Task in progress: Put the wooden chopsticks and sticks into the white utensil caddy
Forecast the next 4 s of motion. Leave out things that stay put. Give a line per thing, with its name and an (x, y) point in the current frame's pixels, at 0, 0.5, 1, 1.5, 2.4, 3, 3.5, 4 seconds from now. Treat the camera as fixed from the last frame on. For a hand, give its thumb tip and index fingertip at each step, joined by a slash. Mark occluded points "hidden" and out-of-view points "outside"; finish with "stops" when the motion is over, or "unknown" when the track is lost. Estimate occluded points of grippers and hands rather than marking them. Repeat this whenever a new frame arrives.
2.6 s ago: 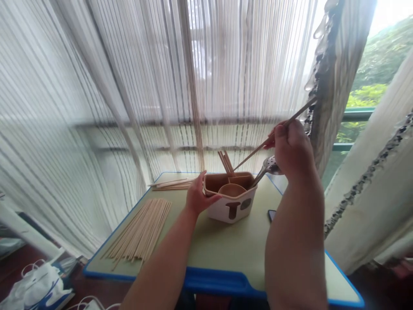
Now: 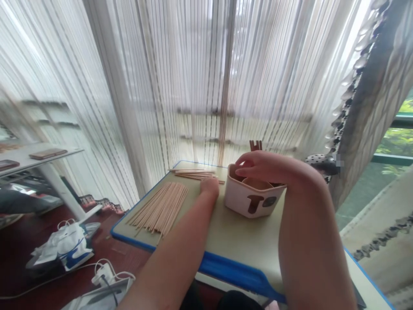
wooden chopstick: hidden hidden hidden (205, 171) (224, 156) (240, 150) (264, 140) (263, 134)
left hand: (214, 182)/(216, 182) (215, 181)/(217, 183) (215, 181)/(218, 182) (217, 171)/(222, 168) (222, 163)/(223, 155) (223, 165)/(224, 159) (230, 168)/(231, 162) (229, 166)/(231, 161)
right hand: (238, 172)/(236, 170) (238, 173)/(237, 169) (238, 172)/(237, 167) (249, 164)/(245, 160) (230, 155)/(228, 155) (257, 137)/(256, 135) (266, 138)/(260, 137) (244, 148)/(241, 149)

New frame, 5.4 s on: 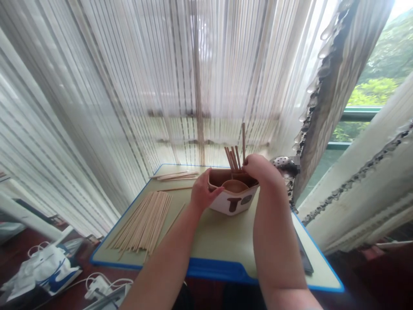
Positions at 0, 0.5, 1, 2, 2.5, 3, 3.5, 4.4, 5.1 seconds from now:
wooden chopstick: (244, 151) (242, 158) (240, 158) (239, 159) (238, 159) hidden hidden hidden hidden
wooden chopstick: (176, 189) (176, 189) (176, 189) (176, 189) (176, 189) (176, 189) (176, 189) (193, 171) (199, 163)
left hand: (222, 187)/(212, 168) (222, 187)/(213, 168) (223, 187)/(212, 168) (223, 186)/(213, 168) (223, 186)/(213, 168) (223, 187)/(213, 167) (208, 177)/(207, 170) (187, 176)/(189, 174) (192, 172)/(192, 167)
right hand: (245, 168)/(244, 168) (242, 158)/(239, 158) (242, 153)/(238, 154) (240, 157)/(238, 155) (236, 157)/(236, 157) (230, 153)/(232, 145) (229, 145)/(229, 137) (214, 147)/(215, 129) (208, 158)/(206, 157)

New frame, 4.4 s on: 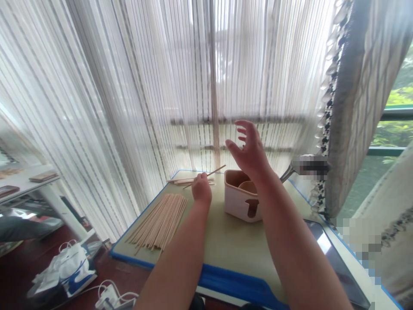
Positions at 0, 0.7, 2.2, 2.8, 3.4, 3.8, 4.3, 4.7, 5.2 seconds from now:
wooden chopstick: (209, 174) (216, 162) (248, 140) (300, 123) (303, 127) (278, 126) (277, 121) (279, 123) (278, 125)
left hand: (203, 179)/(206, 177) (208, 173)/(209, 169) (218, 174)/(219, 168) (243, 194)/(230, 168) stops
right hand: (232, 141)/(233, 123) (226, 154)/(223, 153) (248, 134)/(245, 137) (301, 117)/(294, 114) (299, 126)/(296, 123) (270, 127)/(270, 127) (271, 120)/(270, 124) (273, 120)/(271, 124) (274, 120)/(273, 124)

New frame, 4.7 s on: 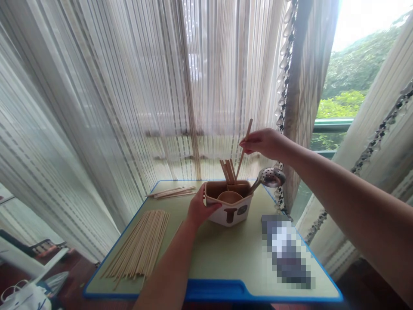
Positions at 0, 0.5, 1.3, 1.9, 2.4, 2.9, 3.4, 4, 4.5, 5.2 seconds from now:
wooden chopstick: (244, 151) (244, 151) (237, 166) (234, 169) (235, 170) hidden hidden hidden hidden hidden
left hand: (219, 205)/(207, 183) (219, 205)/(206, 182) (219, 205)/(207, 182) (219, 206)/(207, 182) (219, 206)/(207, 183) (220, 206)/(207, 183) (221, 206)/(210, 186) (199, 206)/(193, 197) (183, 226)/(187, 222) (140, 240)/(143, 230)
right hand: (240, 145)/(239, 146) (241, 144)/(241, 146) (237, 167)/(236, 166) (233, 159)/(231, 159) (236, 165)/(235, 167) (223, 164)/(221, 158) (224, 162)/(220, 162) (214, 176)/(203, 164) (225, 244)/(223, 233) (185, 246)/(175, 238)

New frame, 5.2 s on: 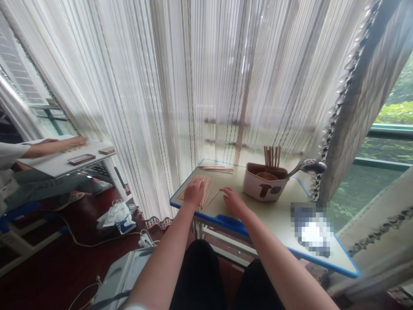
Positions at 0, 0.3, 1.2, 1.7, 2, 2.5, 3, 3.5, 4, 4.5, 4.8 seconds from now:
thin wooden stick: (212, 200) (221, 200) (222, 192) (228, 193) (239, 182) (275, 160) (261, 171) (263, 172) (262, 177) hidden hidden
left hand: (204, 182)/(203, 179) (216, 199)/(214, 198) (219, 195)/(219, 197) (224, 193)/(223, 195) (230, 190)/(231, 191) (256, 177)/(246, 164) (256, 181)/(244, 165) (254, 180)/(246, 168) (255, 180)/(246, 168) (254, 181)/(246, 169) (229, 173)/(227, 169)
right hand: (227, 197)/(220, 191) (227, 195)/(222, 191) (238, 187)/(234, 188) (240, 184)/(237, 183) (244, 175)/(242, 173) (281, 150)/(281, 148) (265, 163)/(264, 160) (273, 162)/(272, 160) (268, 166)/(268, 165) (272, 165)/(278, 160) (257, 174)/(258, 171)

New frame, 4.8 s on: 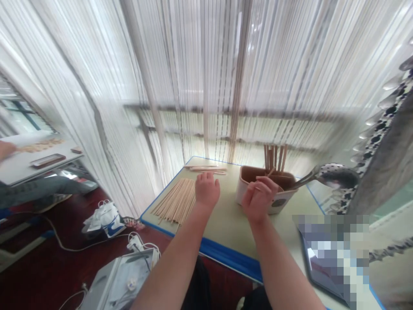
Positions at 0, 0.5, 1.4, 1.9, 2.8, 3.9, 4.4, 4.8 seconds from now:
thin wooden stick: hidden hidden (202, 201) (213, 202) (259, 179) (257, 181) (259, 180) (268, 177)
left hand: (217, 180)/(215, 175) (184, 218)/(185, 215) (182, 220)/(184, 219) (187, 224)/(189, 219) (247, 201)/(239, 184) (243, 195)/(239, 187) (241, 199)/(238, 190) (207, 216)/(213, 210)
right hand: (253, 188)/(255, 185) (200, 206)/(195, 200) (216, 199)/(215, 197) (221, 196)/(215, 198) (264, 171)/(262, 175) (257, 171)/(255, 173) (257, 178)/(254, 168) (234, 196)/(230, 191)

